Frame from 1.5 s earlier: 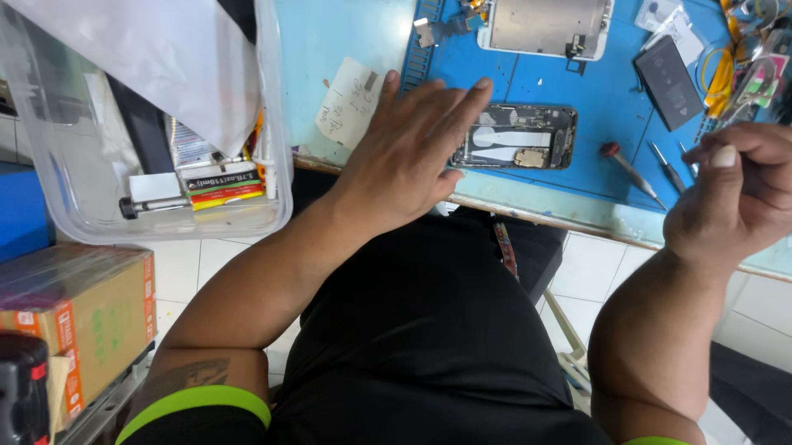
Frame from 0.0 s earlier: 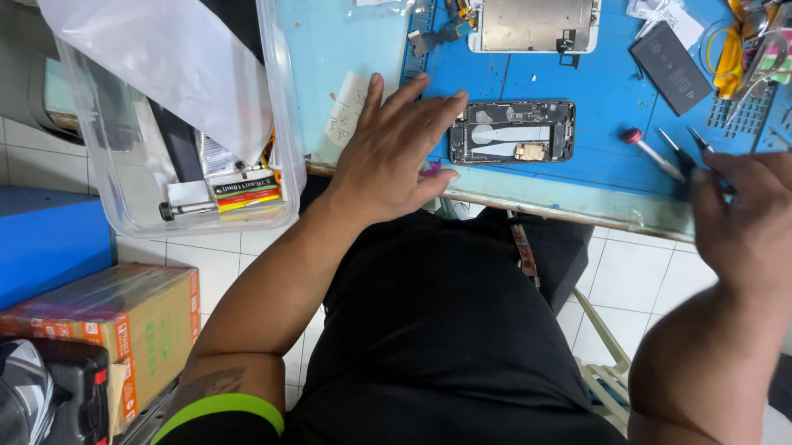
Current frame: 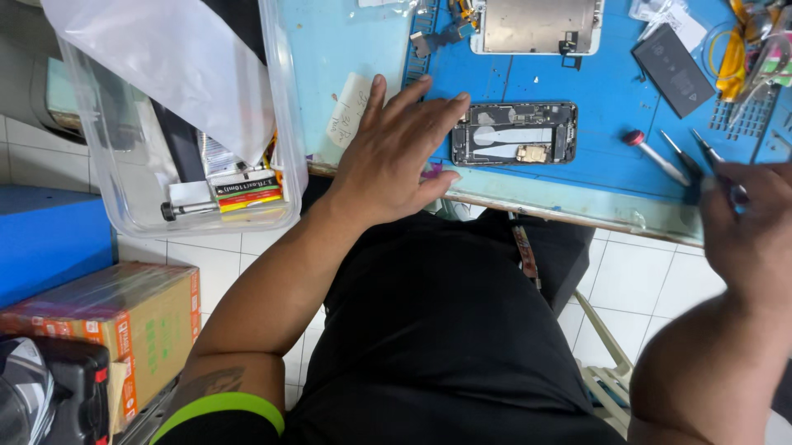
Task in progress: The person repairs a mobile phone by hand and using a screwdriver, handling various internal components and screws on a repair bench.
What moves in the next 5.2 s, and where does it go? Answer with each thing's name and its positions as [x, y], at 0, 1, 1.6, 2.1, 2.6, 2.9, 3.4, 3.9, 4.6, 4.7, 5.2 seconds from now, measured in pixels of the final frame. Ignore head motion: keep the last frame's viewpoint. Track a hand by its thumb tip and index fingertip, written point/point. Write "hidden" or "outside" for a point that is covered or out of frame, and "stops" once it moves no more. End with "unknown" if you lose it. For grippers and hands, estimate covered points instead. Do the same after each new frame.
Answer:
opened phone chassis: [514, 133] [514, 133] [514, 133] [514, 133] [505, 136] [501, 135] [503, 138] [499, 138] [481, 144] stops
silver screwdriver with red cap: [658, 158] [658, 158] [658, 158] [657, 145] [511, 148] [498, 148] [496, 157] [480, 153] [486, 148] [487, 148] [490, 140]
black screwdriver with yellow cap: [687, 162] [752, 165] [726, 172] [710, 176] stops
left hand: [456, 180]/[463, 94] [459, 182]/[476, 95] [463, 183]/[471, 94] [462, 181]/[466, 95] [462, 185]/[462, 97] [462, 185]/[460, 96] [463, 185]/[464, 98] [462, 182]/[467, 97] [455, 185]/[451, 86] [439, 177]/[437, 88] [392, 150]/[404, 107]
right hand: [710, 189]/[720, 183] [758, 179]/outside [681, 171]/[696, 153] [640, 171]/[703, 138] [497, 160]/[545, 127] [487, 162]/[529, 123] [474, 170]/[522, 133] [466, 161]/[487, 125] [468, 159]/[497, 120] [460, 170]/[500, 125] [480, 149]/[510, 109]

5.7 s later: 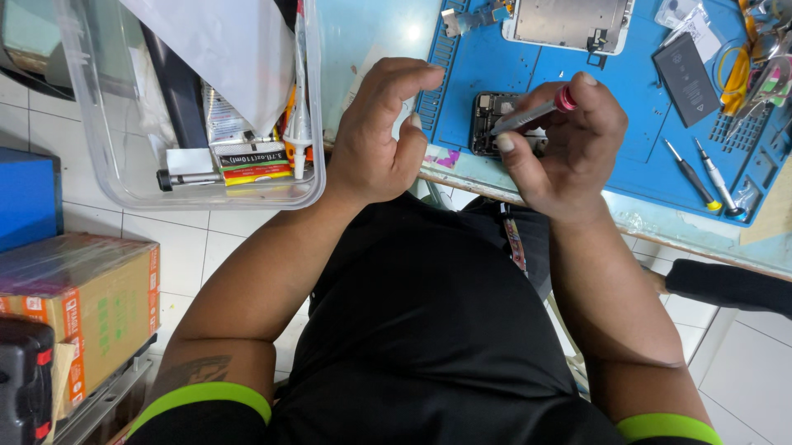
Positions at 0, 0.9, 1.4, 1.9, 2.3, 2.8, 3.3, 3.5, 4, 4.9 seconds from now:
opened phone chassis: [525, 127] [523, 125] [535, 120] [535, 120] [535, 120] [541, 111] [541, 114] [542, 116] [542, 114] [531, 119]
silver screwdriver with red cap: [530, 115] [553, 104] [699, 99] [721, 122] [729, 121] [628, 129] [558, 128] [558, 126] [543, 130] [545, 120]
left hand: [409, 121]/[437, 73] [471, 144]/[484, 89] [479, 110]/[501, 61] [544, 58]/[577, 16] [531, 48]/[560, 5] [498, 153]/[522, 58] [491, 160]/[512, 69] stops
right hand: [504, 134]/[582, 81] [528, 115]/[623, 71] [668, 108]/outside [694, 127]/outside [695, 125]/outside [606, 130]/[729, 115] [540, 138]/[623, 110] [538, 134]/[623, 107] [526, 141]/[584, 106] [505, 133]/[587, 86]

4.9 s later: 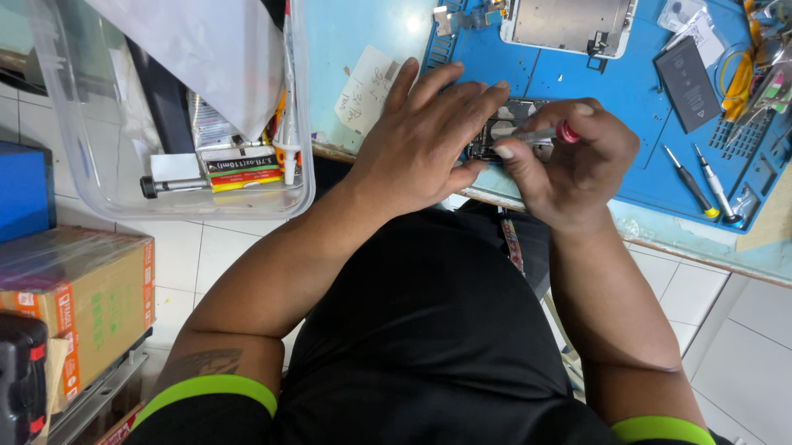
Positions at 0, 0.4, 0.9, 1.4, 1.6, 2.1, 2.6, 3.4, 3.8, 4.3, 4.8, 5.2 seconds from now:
opened phone chassis: [523, 129] [516, 128] [519, 128] [520, 127] [521, 128] [525, 125] [531, 120] [531, 120] [531, 120] [538, 113] [534, 112] [531, 111]
silver screwdriver with red cap: [535, 135] [523, 133] [526, 133] [535, 129] [535, 133] [550, 128] [597, 117] [685, 108] [684, 113] [649, 119] [569, 124] [543, 130]
left hand: [483, 170]/[502, 85] [479, 169]/[497, 85] [479, 167]/[497, 85] [482, 168]/[497, 84] [481, 166]/[498, 84] [483, 170]/[500, 84] [496, 156]/[503, 109] [529, 63]/[510, 60] [519, 50]/[512, 46] [484, 156]/[496, 66] [483, 156]/[494, 72] [480, 156]/[491, 73]
right hand: [495, 146]/[577, 104] [513, 141]/[570, 101] [491, 153]/[577, 108] [503, 140]/[587, 101] [509, 144]/[590, 103] [527, 138]/[620, 98] [581, 120]/[682, 95] [658, 107]/[758, 101] [660, 113]/[758, 108] [626, 121]/[731, 105] [552, 136]/[643, 107] [522, 142]/[601, 114]

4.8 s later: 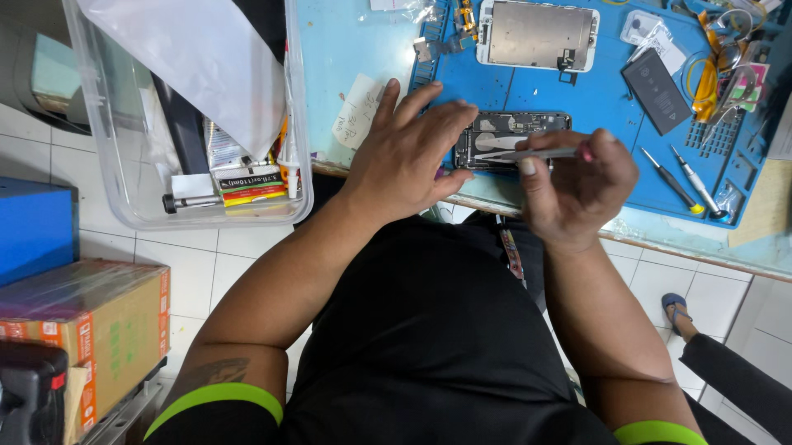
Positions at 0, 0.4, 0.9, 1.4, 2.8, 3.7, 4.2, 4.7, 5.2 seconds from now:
silver screwdriver with red cap: [540, 153] [517, 160] [509, 160] [494, 163] [505, 158] [563, 135] [556, 136] [696, 154] [691, 156]
left hand: [468, 183]/[470, 109] [466, 183]/[468, 110] [467, 184]/[467, 114] [467, 183]/[467, 114] [467, 187]/[470, 111] [474, 187]/[470, 127] [481, 159]/[470, 149] [478, 81]/[479, 82] [482, 78]/[498, 71]
right hand: [527, 164]/[601, 137] [501, 170]/[563, 145] [493, 170]/[549, 144] [473, 167]/[514, 142] [480, 176]/[552, 134] [553, 137]/[632, 105] [546, 137]/[628, 113] [686, 155]/[771, 152] [672, 159]/[755, 153]

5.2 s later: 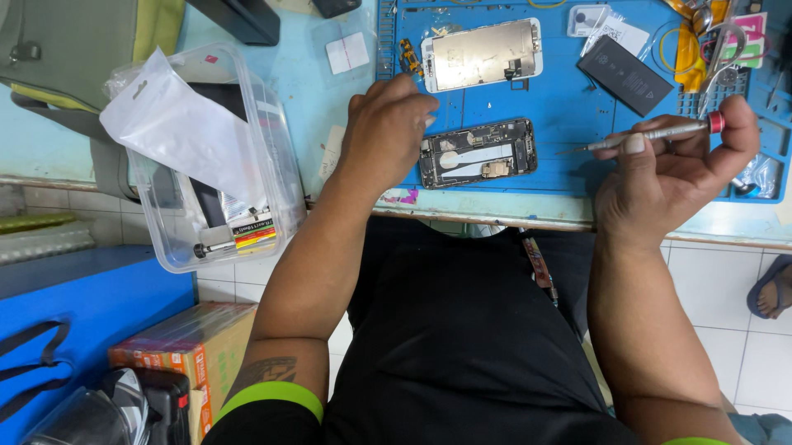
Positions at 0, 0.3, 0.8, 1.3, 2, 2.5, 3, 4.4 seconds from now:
silver screwdriver with red cap: [656, 135] [656, 140] [585, 123] [572, 122] stops
left hand: [424, 119]/[435, 111] [416, 128]/[431, 116] [433, 199]/[420, 127] [433, 198]/[423, 124] [428, 196]/[412, 124] [428, 198]/[412, 122] [429, 199]/[411, 120] [432, 207]/[426, 152]
right hand: [635, 142]/[721, 116] [642, 147]/[726, 122] [578, 121]/[608, 66] [505, 149]/[501, 137] [489, 154]/[490, 133] [484, 161]/[489, 139] [476, 166]/[486, 139] [497, 164]/[494, 142]

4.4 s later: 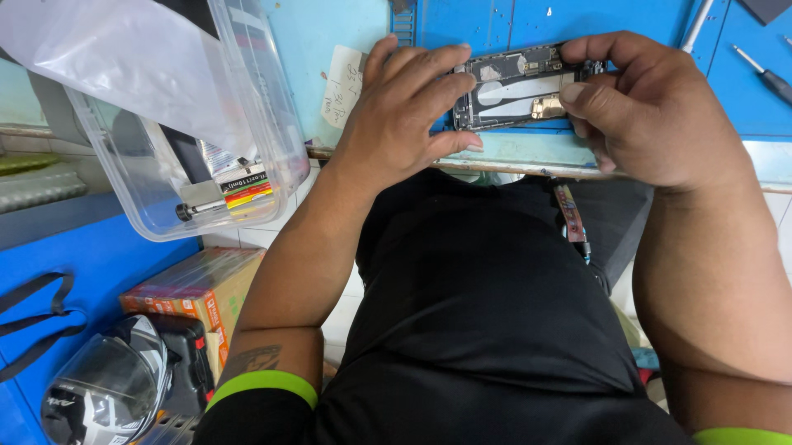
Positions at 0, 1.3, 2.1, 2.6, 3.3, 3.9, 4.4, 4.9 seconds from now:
opened phone chassis: [525, 88] [523, 80] [527, 77] [492, 87] [493, 45] [524, 103] [509, 112] [531, 122]
left hand: [476, 151]/[473, 77] [472, 149]/[467, 62] [471, 148]/[472, 48] [447, 148]/[444, 53] [445, 68]/outside [409, 87]/outside [414, 145]/[516, 19] [451, 178]/[541, 35]
right hand: [569, 92]/[563, 61] [588, 81]/[569, 53] [587, 117]/[571, 53] [566, 136]/[566, 99] [778, 150]/[771, 152] [531, 198]/[605, 94] [530, 229]/[607, 108] [556, 226]/[592, 145]

